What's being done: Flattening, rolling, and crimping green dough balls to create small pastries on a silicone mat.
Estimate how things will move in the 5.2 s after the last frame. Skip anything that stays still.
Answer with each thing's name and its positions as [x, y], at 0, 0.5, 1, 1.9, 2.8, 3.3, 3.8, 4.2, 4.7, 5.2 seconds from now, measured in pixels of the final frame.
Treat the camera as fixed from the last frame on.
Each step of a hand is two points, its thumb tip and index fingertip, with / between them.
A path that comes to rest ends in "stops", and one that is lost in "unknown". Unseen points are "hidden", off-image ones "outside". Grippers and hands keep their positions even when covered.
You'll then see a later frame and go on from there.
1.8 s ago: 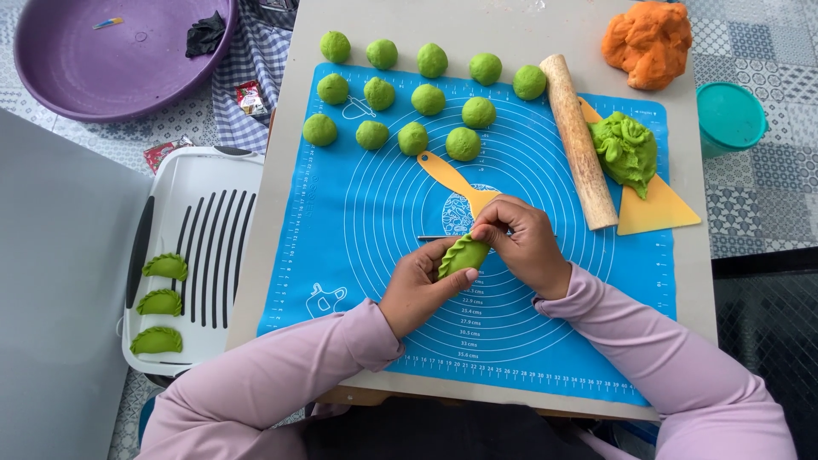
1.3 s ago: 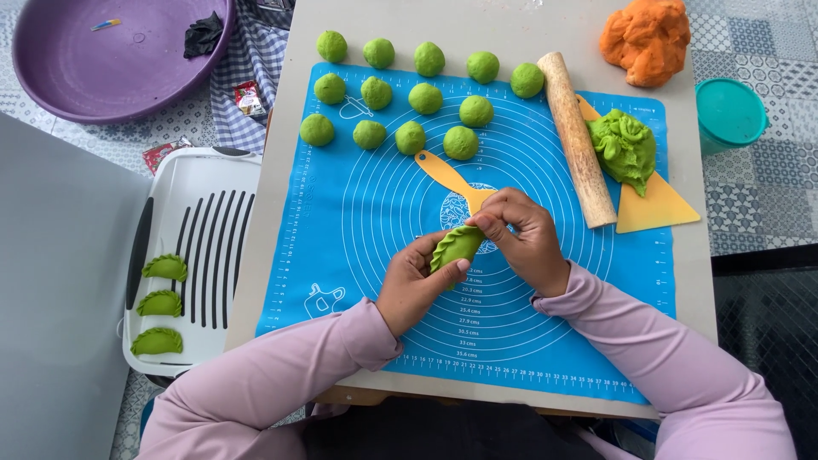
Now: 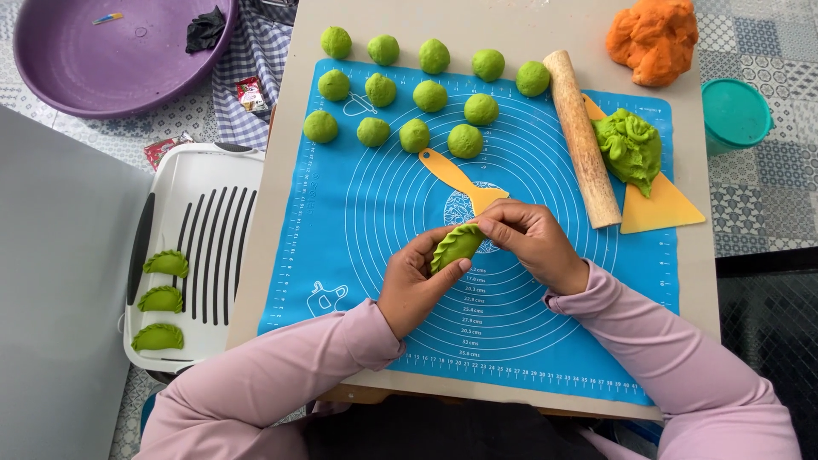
crimped green pastry: [456, 247] [454, 247] [454, 244] [451, 238] [283, 216] [163, 227] [182, 233] [166, 232] [171, 229] [157, 239]
left hand: [467, 264]/[457, 226] [466, 263]/[456, 224] [464, 263]/[454, 225] [461, 255]/[453, 212] [342, 219]/[341, 168] [185, 229]/[183, 210] [195, 234]/[192, 216] [177, 235]/[170, 216] [178, 228]/[159, 205] [181, 158]/[173, 139]
right hand: [479, 216]/[475, 240] [473, 224]/[469, 236] [483, 217]/[470, 234] [490, 216]/[470, 214] [516, 229]/[509, 209] [503, 244]/[501, 226] [504, 238]/[500, 222] [486, 234]/[481, 215] [486, 231]/[481, 214] [469, 235]/[461, 224]

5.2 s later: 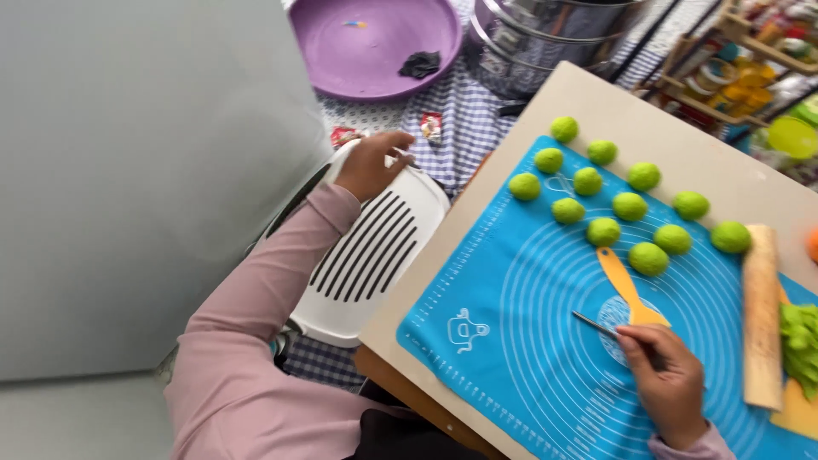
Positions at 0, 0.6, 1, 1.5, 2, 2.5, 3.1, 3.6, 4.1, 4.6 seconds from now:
green dough ball: [731, 238] [731, 238] [771, 255] [730, 295] [671, 351] [651, 354] [635, 382] [627, 362] [626, 373] [648, 375]
small yellow spatula: [625, 286] [625, 286] [650, 306] [653, 294] [645, 296] stops
thin metal stick: [605, 330] [641, 327] [666, 321] [675, 316] [687, 309] [727, 348] stops
left hand: [411, 158]/[413, 142] [680, 284]/[694, 258] [742, 281]/[756, 247] [742, 229]/[750, 210] [687, 351]/[667, 338] [669, 369]/[656, 347] [679, 352]/[645, 368] [673, 379]/[658, 337] [664, 345]/[649, 344] [655, 372]/[633, 364]
right hand: [623, 343]/[618, 329] [662, 338]/[663, 334] [674, 334]/[675, 323] [663, 322]/[654, 303] [686, 321]/[681, 302] [624, 369]/[640, 352] [599, 379]/[614, 380] [595, 369]/[607, 378] [593, 373]/[601, 378] [685, 344]/[640, 356]

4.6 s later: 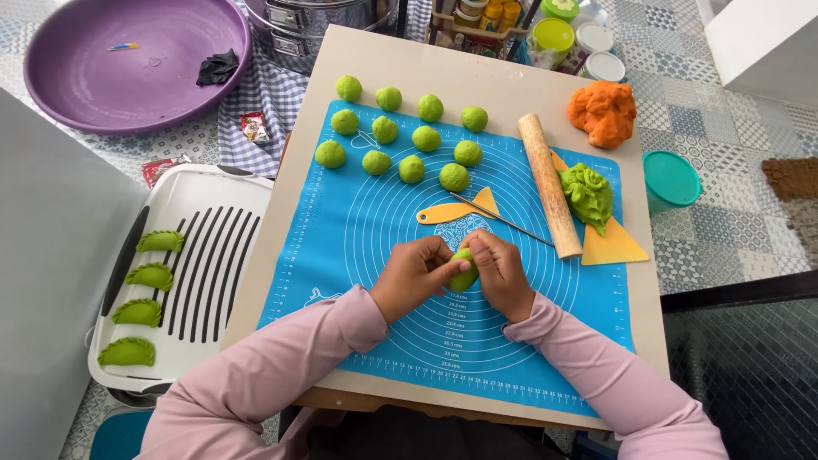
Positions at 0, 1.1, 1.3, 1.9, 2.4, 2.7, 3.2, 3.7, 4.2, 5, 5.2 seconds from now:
wooden rolling pin: [550, 185] [550, 185] [550, 185] [550, 185] [549, 183] [543, 179] [466, 243] [453, 279] [451, 256] [454, 280] [455, 291]
left hand: [467, 264]/[455, 266] [458, 282]/[452, 265] [467, 283]/[458, 274] [457, 276]/[458, 241] [463, 289]/[474, 256] [468, 294]/[474, 248] [439, 242]/[422, 199] [442, 234]/[418, 200] [431, 186]/[398, 159] [430, 242]/[402, 200] [432, 270]/[409, 224]
right hand: [477, 231]/[459, 257] [454, 245]/[450, 254] [464, 252]/[451, 265] [517, 200]/[526, 194] [539, 214]/[553, 186] [545, 211]/[554, 180] [494, 264]/[491, 235] [479, 275]/[468, 240] [480, 225]/[493, 178] [478, 260]/[486, 219] [481, 269]/[491, 228]

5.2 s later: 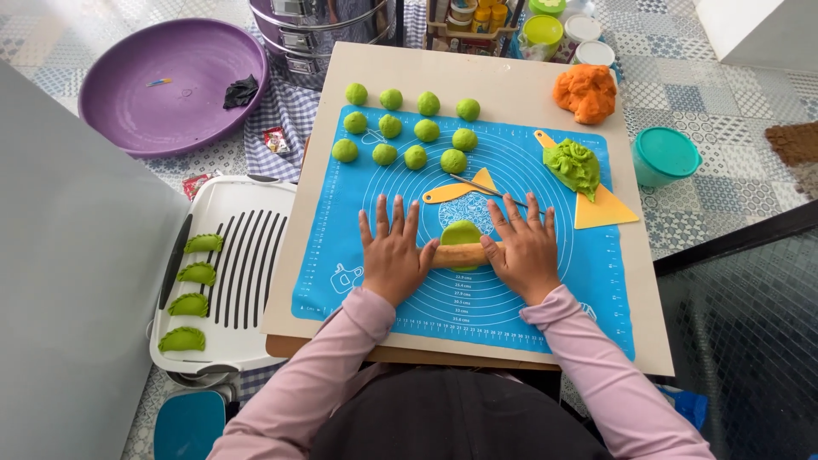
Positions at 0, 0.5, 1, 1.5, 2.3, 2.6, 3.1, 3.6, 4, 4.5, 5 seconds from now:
wooden rolling pin: [459, 256] [465, 246] [461, 218] [462, 234] [464, 247] [469, 246] [552, 207] [602, 206] [549, 204] [459, 238] [452, 219]
left hand: [438, 240]/[416, 204] [452, 223]/[417, 174] [439, 162]/[399, 129] [449, 213]/[411, 167] [451, 242]/[416, 195] [449, 227]/[422, 186] [438, 206]/[440, 191] [471, 228]/[471, 219] [426, 227]/[412, 198] [440, 212]/[412, 181] [431, 171]/[392, 139]
right hand: [482, 238]/[488, 203] [485, 225]/[500, 192] [485, 178]/[514, 138] [482, 209]/[500, 178] [484, 233]/[501, 200] [473, 263]/[493, 207] [553, 254]/[555, 250] [588, 241]/[570, 244] [543, 251]/[547, 249] [479, 238]/[484, 204] [469, 183]/[493, 152]

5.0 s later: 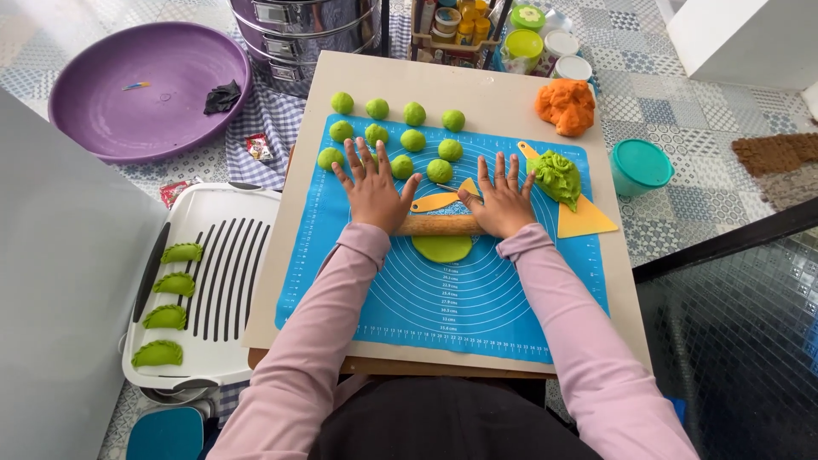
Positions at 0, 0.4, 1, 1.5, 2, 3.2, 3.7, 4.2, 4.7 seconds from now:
wooden rolling pin: [441, 225] [445, 246] [444, 236] [439, 219] [452, 261] [443, 245] [450, 264] [442, 222] [439, 241]
left hand: [420, 176]/[380, 144] [435, 235]/[391, 192] [431, 212]/[388, 163] [432, 174]/[388, 130] [453, 300]/[405, 230] [449, 266]/[401, 200] [453, 321]/[408, 240] [438, 192]/[395, 148] [448, 263]/[400, 194]
right hand: [457, 189]/[480, 159] [460, 238]/[478, 201] [459, 209]/[479, 176] [455, 177]/[486, 144] [465, 273]/[489, 220] [459, 228]/[476, 198] [466, 276]/[488, 228] [454, 190]/[480, 155] [454, 223]/[469, 191]

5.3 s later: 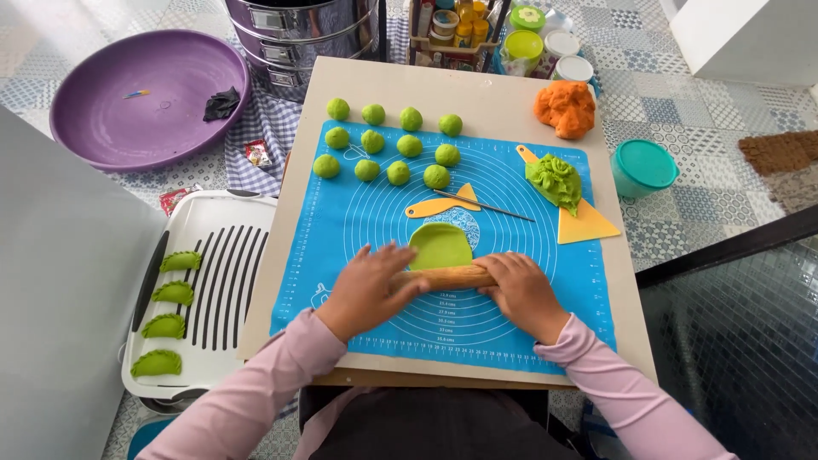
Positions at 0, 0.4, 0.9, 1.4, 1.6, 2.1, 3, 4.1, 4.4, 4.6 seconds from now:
green dough ball: [440, 250] [444, 256] [446, 239] [449, 265] stops
wooden rolling pin: [450, 277] [518, 174] [522, 178] [522, 178] [522, 178] [513, 176] [443, 269] [445, 242] [448, 261] [455, 267]
left hand: [427, 288]/[419, 253] [432, 297]/[443, 266] [441, 253]/[441, 248] [425, 246]/[424, 231] [397, 252]/[393, 221] [377, 253]/[355, 217] [433, 252]/[398, 206] [436, 198]/[400, 157] [440, 242]/[413, 198] [435, 259]/[424, 234]
right hand: [479, 289]/[474, 261] [524, 203]/[535, 183] [483, 248]/[480, 205] [466, 240]/[461, 236] [477, 222]/[479, 211] [524, 209]/[524, 175] [459, 247]/[467, 213] [462, 193]/[485, 161] [465, 233]/[476, 196] [470, 289]/[471, 237]

